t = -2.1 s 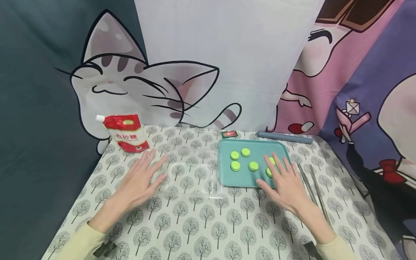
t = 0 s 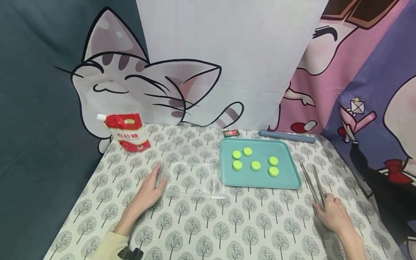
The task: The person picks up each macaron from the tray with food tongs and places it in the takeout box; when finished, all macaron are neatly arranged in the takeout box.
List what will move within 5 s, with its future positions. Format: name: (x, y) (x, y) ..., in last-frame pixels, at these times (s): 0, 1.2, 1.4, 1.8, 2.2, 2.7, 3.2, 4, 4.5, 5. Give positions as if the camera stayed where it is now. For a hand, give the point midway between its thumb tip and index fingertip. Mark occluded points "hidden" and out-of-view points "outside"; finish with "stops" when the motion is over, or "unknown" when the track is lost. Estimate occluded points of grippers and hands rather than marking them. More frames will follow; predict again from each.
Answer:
metal food tongs: (316, 189) (312, 183) (305, 182) (296, 182) (294, 180) (293, 180) (290, 175) (260, 161) (230, 160) (207, 164)
green macaron: (274, 161) (274, 161) (274, 161) (274, 161) (274, 161) (273, 161) (269, 153) (236, 140) (206, 143) (181, 153)
right hand: (324, 200) (319, 193) (312, 192) (303, 191) (301, 189) (300, 188) (297, 184) (268, 170) (237, 167) (214, 169)

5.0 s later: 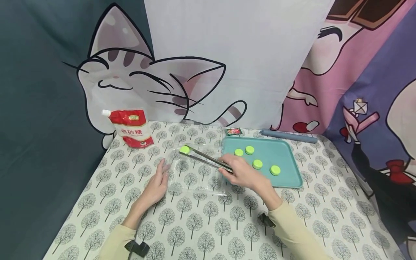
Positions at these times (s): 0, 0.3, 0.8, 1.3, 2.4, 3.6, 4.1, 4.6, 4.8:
metal food tongs: (211, 161) (205, 165) (203, 167) (210, 165) (268, 169) (298, 190) (298, 191) (300, 188) (298, 184)
green macaron: (185, 150) (181, 157) (180, 160) stops
green macaron: (276, 170) (276, 170) (276, 170) (276, 170) (276, 170) (276, 170) (276, 169) (277, 165) (275, 160)
right hand: (217, 166) (211, 170) (209, 171) (216, 170) (276, 178) (305, 198) (304, 199) (306, 196) (304, 193)

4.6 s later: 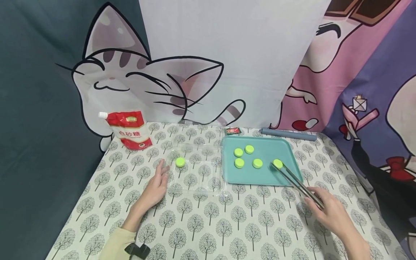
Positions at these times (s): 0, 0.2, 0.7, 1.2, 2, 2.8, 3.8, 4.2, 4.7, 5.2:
metal food tongs: (300, 186) (299, 183) (284, 175) (261, 171) (225, 168) (215, 168) (239, 165) (261, 169) (280, 176) (284, 181)
green macaron: (278, 164) (275, 159) (259, 152) (235, 150) (199, 157) (192, 163) stops
right hand: (307, 195) (305, 192) (291, 184) (268, 179) (232, 175) (220, 172) (247, 172) (269, 176) (287, 184) (293, 190)

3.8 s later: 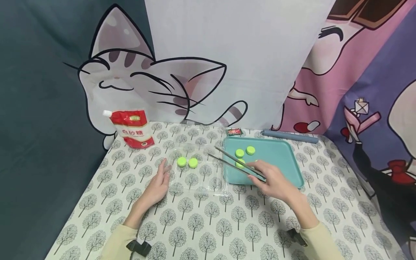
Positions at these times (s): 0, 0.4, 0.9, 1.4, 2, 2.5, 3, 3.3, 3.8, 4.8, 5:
metal food tongs: (240, 165) (262, 169) (281, 177) (284, 182) (284, 183) (287, 178) (277, 173) (263, 170) (236, 169) (230, 167) (234, 166)
green macaron: (259, 164) (259, 164) (259, 164) (259, 164) (260, 164) (260, 154) (249, 149) (234, 149) (208, 158) (206, 164) (205, 164)
right hand: (247, 173) (269, 177) (288, 184) (293, 191) (291, 192) (293, 188) (285, 183) (271, 178) (244, 175) (236, 172) (241, 171)

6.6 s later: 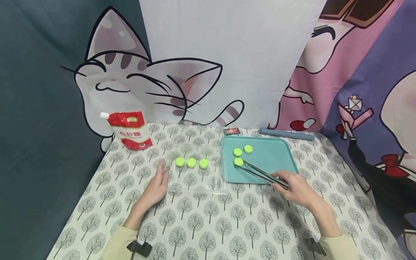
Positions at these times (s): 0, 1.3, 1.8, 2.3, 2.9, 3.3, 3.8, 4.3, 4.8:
metal food tongs: (265, 175) (244, 162) (235, 161) (232, 163) (234, 161) (247, 160) (267, 155) (271, 159) (271, 161)
green macaron: (239, 162) (216, 154) (214, 160) (211, 164) stops
right hand: (273, 183) (252, 168) (244, 166) (239, 168) (241, 164) (256, 165) (274, 162) (278, 166) (278, 169)

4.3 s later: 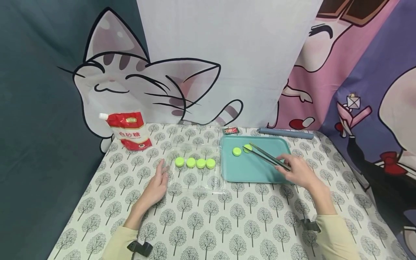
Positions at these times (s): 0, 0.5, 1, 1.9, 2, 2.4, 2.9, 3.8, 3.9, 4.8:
metal food tongs: (270, 158) (270, 160) (269, 154) (234, 157) (228, 159) (211, 168) (203, 175) (225, 164) (231, 162) (259, 163)
green macaron: (248, 148) (248, 148) (245, 138) (206, 143) (200, 146) (182, 161) (177, 172) stops
right hand: (277, 164) (277, 167) (276, 163) (242, 164) (236, 166) (219, 173) (210, 177) (234, 171) (239, 169) (266, 170)

